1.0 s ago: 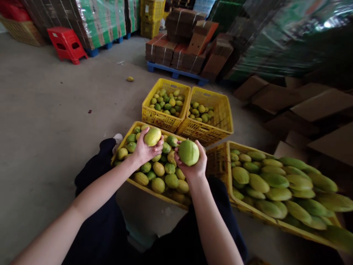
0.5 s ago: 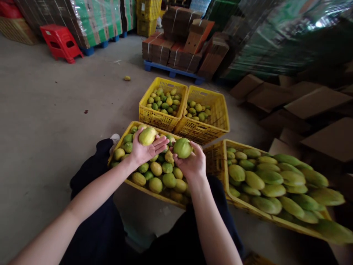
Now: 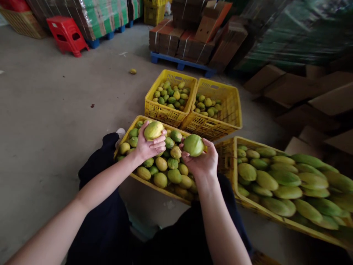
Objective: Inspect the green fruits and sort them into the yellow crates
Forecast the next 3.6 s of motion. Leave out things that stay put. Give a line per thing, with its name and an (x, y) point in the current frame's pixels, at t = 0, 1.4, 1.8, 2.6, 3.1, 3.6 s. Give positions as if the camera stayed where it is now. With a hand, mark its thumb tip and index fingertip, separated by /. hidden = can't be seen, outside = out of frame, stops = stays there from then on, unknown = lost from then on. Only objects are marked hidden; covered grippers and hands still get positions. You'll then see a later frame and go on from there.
yellow lemon: (153, 130) (161, 125) (166, 135) (149, 130) (147, 137) (158, 134)
green lemon: (194, 145) (198, 137) (189, 143) (188, 147) (183, 146) (182, 144)
left hand: (147, 122)/(159, 131) (168, 133)/(164, 120) (169, 137)/(164, 121) (142, 124)/(159, 125) (137, 134)/(152, 136) (160, 140)/(155, 129)
right hand: (202, 139)/(191, 137) (187, 144)/(205, 131) (179, 148)/(190, 139) (192, 138)/(182, 139) (186, 139)/(175, 141) (173, 149)/(187, 139)

